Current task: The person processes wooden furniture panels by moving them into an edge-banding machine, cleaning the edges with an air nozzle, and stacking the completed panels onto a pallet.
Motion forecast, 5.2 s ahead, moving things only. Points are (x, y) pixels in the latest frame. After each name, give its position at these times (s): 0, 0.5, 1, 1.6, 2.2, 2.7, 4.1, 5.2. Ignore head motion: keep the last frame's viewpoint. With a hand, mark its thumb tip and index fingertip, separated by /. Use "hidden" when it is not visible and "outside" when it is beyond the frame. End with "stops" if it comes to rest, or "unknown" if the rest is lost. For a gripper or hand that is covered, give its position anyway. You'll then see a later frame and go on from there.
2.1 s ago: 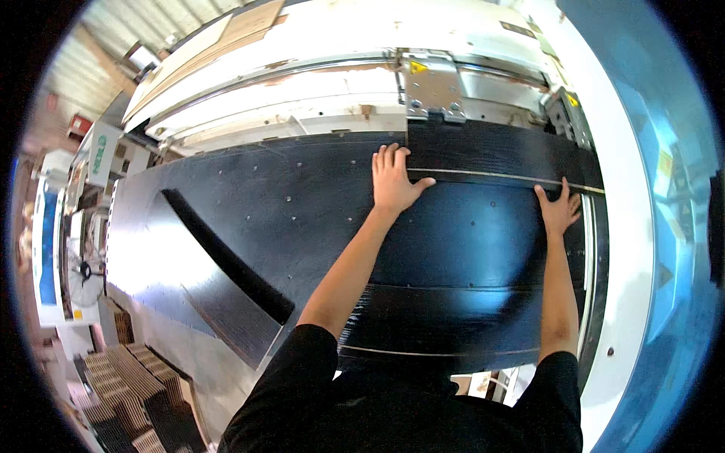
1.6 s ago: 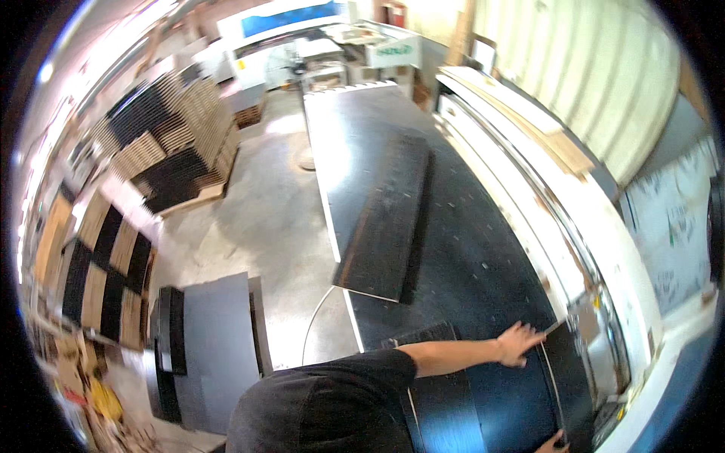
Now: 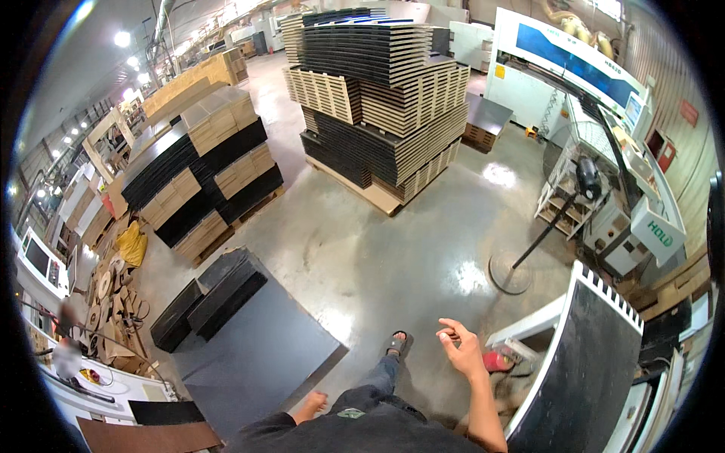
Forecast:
black air blow gun with coiled hose: hidden hidden hidden hidden hidden (563, 69) (576, 82) (576, 90)
left hand: (327, 395)/(327, 397) (359, 267)/(358, 270) (416, 215)/(414, 218) (447, 166)/(444, 170) (491, 140)/(489, 144) (502, 134)/(500, 137) (574, 89)/(576, 88) (573, 91)/(572, 95)
right hand: (443, 336)/(443, 321) (471, 341)/(469, 347) (484, 224)/(481, 230) (509, 210)/(506, 213) (534, 154)/(533, 158) (545, 152)/(543, 153) (576, 111)/(577, 112) (583, 113)/(585, 113)

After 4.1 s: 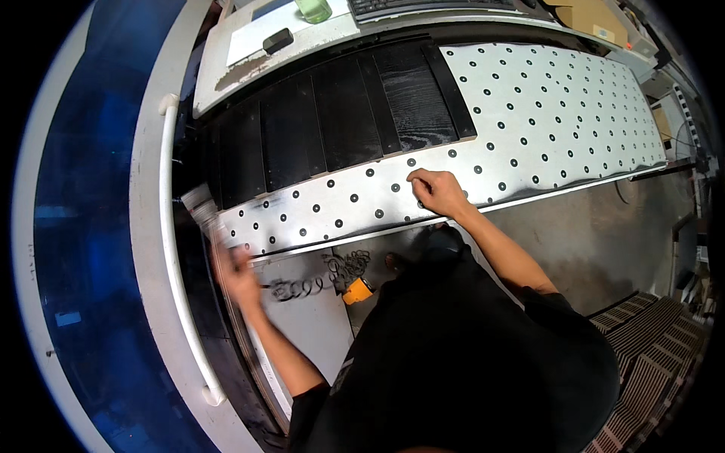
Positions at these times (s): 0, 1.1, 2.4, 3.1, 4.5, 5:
black panel with cross battens: (323, 122) (323, 122) (361, 128) (338, 139) (324, 151) (336, 147)
black air blow gun with coiled hose: (236, 256) (390, 222) (326, 183) (335, 269) (276, 273) (189, 366)
left hand: (242, 248)/(220, 237) (407, 238)/(414, 231) (339, 182)/(340, 183) (347, 273)/(352, 255) (278, 266)/(288, 265) (181, 351)/(174, 362)
right hand: (417, 182)/(412, 179) (392, 146)/(386, 138) (461, 125)/(466, 106) (395, 130)/(395, 110) (406, 126)/(409, 103) (401, 131)/(402, 107)

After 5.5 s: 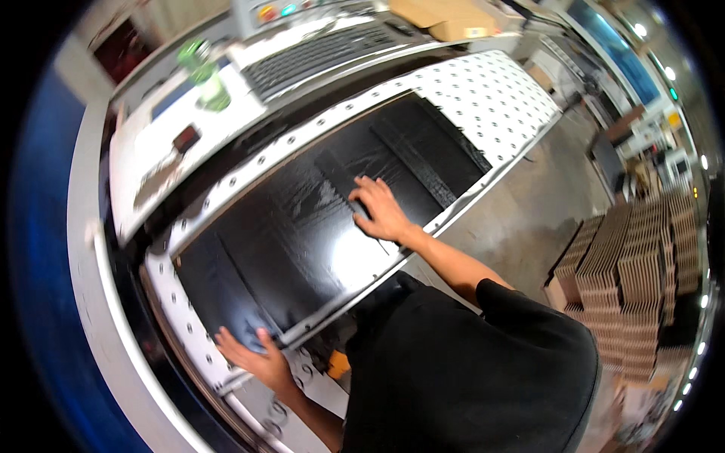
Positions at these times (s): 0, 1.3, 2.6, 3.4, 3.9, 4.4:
black panel with cross battens: (328, 215) (515, 110) hidden hidden hidden hidden
black air blow gun with coiled hose: hidden hidden outside (176, 442) (431, 406) (460, 413)
left hand: (260, 331)/(223, 330) (421, 204)/(403, 186) (490, 348)/(490, 343) (510, 327)/(510, 319) (505, 333)/(507, 324) (507, 335)/(506, 326)
right hand: (357, 217)/(354, 198) (512, 110)/(520, 107) (401, 290)/(387, 293) (175, 430)/(150, 398) (425, 391)/(417, 386) (453, 399)/(444, 398)

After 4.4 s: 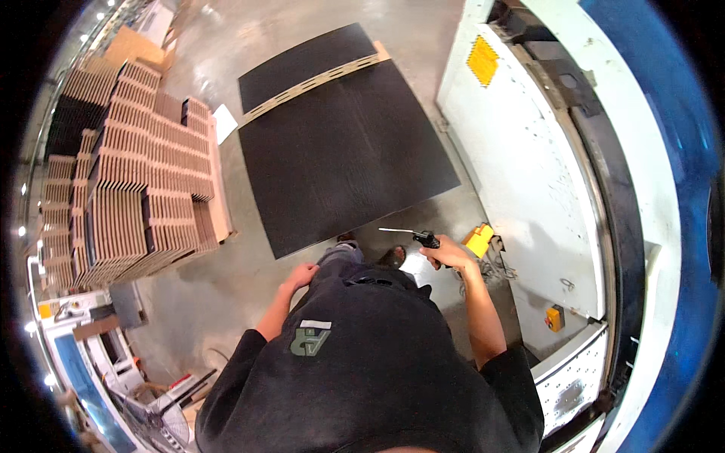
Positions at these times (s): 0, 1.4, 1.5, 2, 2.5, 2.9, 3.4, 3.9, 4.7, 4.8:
black panel with cross battens: (306, 63) (306, 63) (306, 63) (306, 63) (263, 103) (259, 105) (257, 110) (252, 114) (259, 122) (264, 125)
left hand: (319, 268)/(316, 274) (276, 239)/(279, 246) (270, 225)/(268, 228) (238, 132)/(233, 137) (244, 120)/(231, 129) (244, 120)/(232, 126) (245, 124)/(233, 128) (247, 122)/(235, 127) (255, 122)/(245, 128) (261, 124)/(252, 129)
right hand: (423, 249)/(433, 255) (305, 178)/(306, 174) (309, 160)/(310, 153) (331, 146)/(335, 133) stops

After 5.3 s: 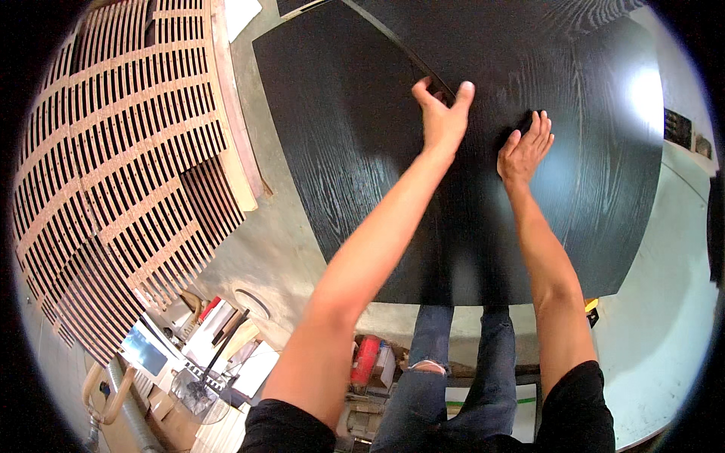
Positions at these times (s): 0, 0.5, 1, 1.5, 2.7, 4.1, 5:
black panel with cross battens: (487, 28) (478, 49) (490, 49) (538, 95) (497, 268) outside outside
left hand: (462, 82)/(419, 75) outside outside (437, 100)/(416, 94) (298, 240)/(270, 233) (216, 322)/(227, 291) unknown
right hand: (516, 128)/(536, 111) (508, 131)/(530, 113) (529, 134)/(542, 114) (565, 172)/(570, 153) (368, 322)/(373, 309) (578, 443)/(580, 431) outside

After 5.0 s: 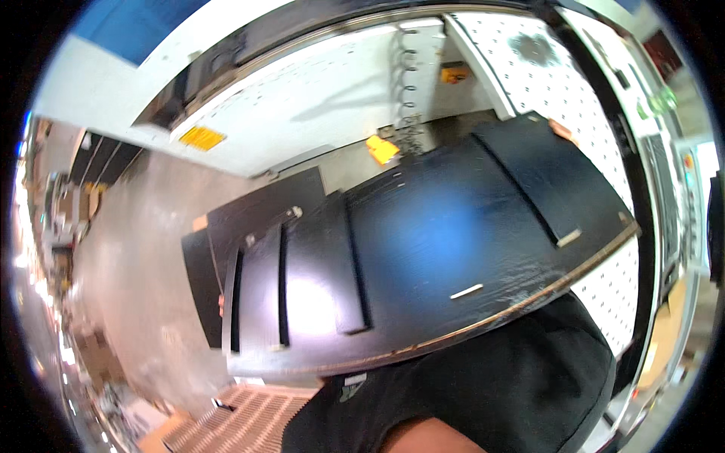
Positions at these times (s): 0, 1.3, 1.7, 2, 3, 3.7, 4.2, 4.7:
black panel with cross battens: (413, 249) (399, 226) (384, 178) (448, 130) (561, 135) (567, 88) stops
right hand: (536, 204)/(515, 194) (524, 234)/(498, 221) (550, 191)/(518, 170) (551, 189)/(543, 179) (529, 258)/(565, 255) (576, 193)/(591, 196) (570, 182)/(589, 185) (564, 183)/(591, 180)

